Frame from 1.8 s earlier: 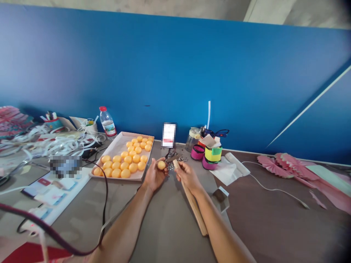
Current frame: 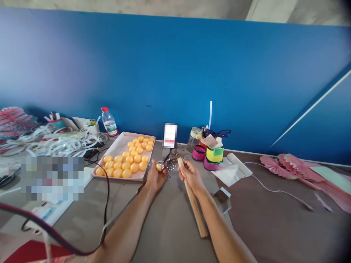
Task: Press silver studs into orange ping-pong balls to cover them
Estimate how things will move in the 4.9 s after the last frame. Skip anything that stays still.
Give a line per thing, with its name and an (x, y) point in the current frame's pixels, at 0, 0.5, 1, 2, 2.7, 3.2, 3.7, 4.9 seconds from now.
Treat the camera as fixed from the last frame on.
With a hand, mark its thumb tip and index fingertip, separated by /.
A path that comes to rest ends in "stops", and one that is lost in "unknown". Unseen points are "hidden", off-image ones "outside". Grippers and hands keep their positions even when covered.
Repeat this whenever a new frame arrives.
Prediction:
orange ping-pong ball with silver studs: (160, 167) (160, 168) (161, 166) (161, 166) (163, 161) (167, 163) (168, 164) (173, 168)
long wooden stick: (192, 198) (186, 202) (190, 197) (186, 198) (197, 190) (198, 193) stops
left hand: (154, 158)/(162, 162) (153, 158)/(161, 164) (154, 158)/(163, 164) (153, 158)/(162, 164) (163, 160)/(164, 158) (167, 164)/(168, 158) (169, 165)/(169, 158) (174, 168)/(174, 162)
right hand: (177, 167)/(177, 165) (174, 170)/(174, 168) (176, 169)/(176, 166) (177, 169)/(177, 167) (194, 172)/(192, 161) (194, 174)/(191, 163) (192, 178)/(189, 179) (180, 167)/(179, 168)

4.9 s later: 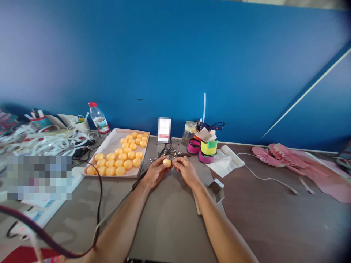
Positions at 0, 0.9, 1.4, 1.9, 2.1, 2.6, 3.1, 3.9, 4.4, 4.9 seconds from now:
orange ping-pong ball with silver studs: (167, 163) (168, 164) (169, 166) (168, 165) (169, 165) (157, 157) (158, 157) (166, 163) stops
left hand: (168, 163)/(168, 157) (170, 164)/(171, 158) (172, 167)/(172, 160) (171, 165)/(171, 159) (172, 166)/(171, 159) (154, 154)/(158, 155) (155, 155)/(160, 154) (165, 162)/(166, 157) stops
right hand: (175, 162)/(174, 163) (173, 163)/(173, 165) (173, 164)/(174, 166) (173, 164)/(172, 166) (173, 164)/(173, 166) (173, 170)/(166, 165) (169, 171)/(166, 173) (172, 163)/(173, 166) (173, 164)/(174, 165) (172, 165)/(171, 166)

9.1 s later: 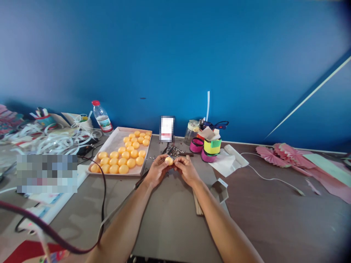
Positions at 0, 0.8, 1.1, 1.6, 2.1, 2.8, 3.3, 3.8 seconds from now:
right hand: (174, 163)/(175, 163) (175, 161)/(175, 160) (176, 161)/(175, 162) (176, 160)/(177, 160) (173, 162)/(174, 162) (173, 163)/(175, 165) (173, 162)/(177, 164) (188, 165)/(190, 161)

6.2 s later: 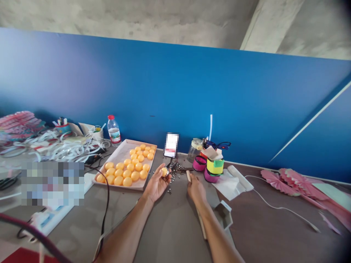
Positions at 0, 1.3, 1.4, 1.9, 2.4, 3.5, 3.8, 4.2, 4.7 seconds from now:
orange ping-pong ball with silver studs: (164, 172) (168, 173) (168, 173) (172, 176) (173, 176) (173, 177) (166, 171) (164, 171) (168, 172)
left hand: (164, 170)/(164, 164) (166, 172)/(168, 167) (167, 172)/(169, 167) (172, 174)/(173, 173) (172, 174)/(174, 175) (174, 176)/(175, 177) (164, 168)/(168, 173) (161, 168)/(166, 173) (166, 170)/(168, 174)
right hand: (191, 183)/(189, 174) (176, 178)/(176, 179) (177, 179)/(176, 177) (177, 179)/(177, 179) (177, 180)/(177, 180) (176, 180)/(179, 181) (176, 182)/(173, 181) (169, 193)/(165, 192) (174, 184)/(174, 184)

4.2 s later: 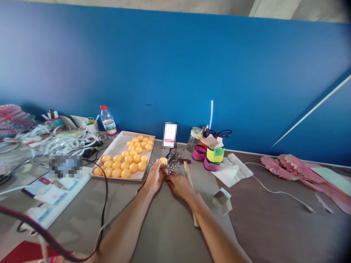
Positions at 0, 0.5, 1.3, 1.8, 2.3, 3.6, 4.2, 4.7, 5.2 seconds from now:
orange ping-pong ball with silver studs: (163, 161) (167, 163) (169, 165) (171, 166) (168, 164) (172, 167) (172, 170) (173, 169) (169, 166)
left hand: (159, 158)/(164, 163) (165, 161)/(167, 164) (168, 162)/(170, 165) (168, 163)/(171, 166) (166, 161)/(168, 164) (169, 164)/(173, 168) (171, 165)/(176, 173) (169, 163)/(175, 172) (165, 159)/(169, 169)
right hand: (168, 183)/(164, 182) (173, 174)/(173, 174) (178, 166)/(179, 168) (182, 166)/(179, 164) (178, 169)/(175, 165) (178, 170)/(179, 168) (176, 171)/(176, 173) (179, 167)/(181, 167) (180, 179)/(177, 180)

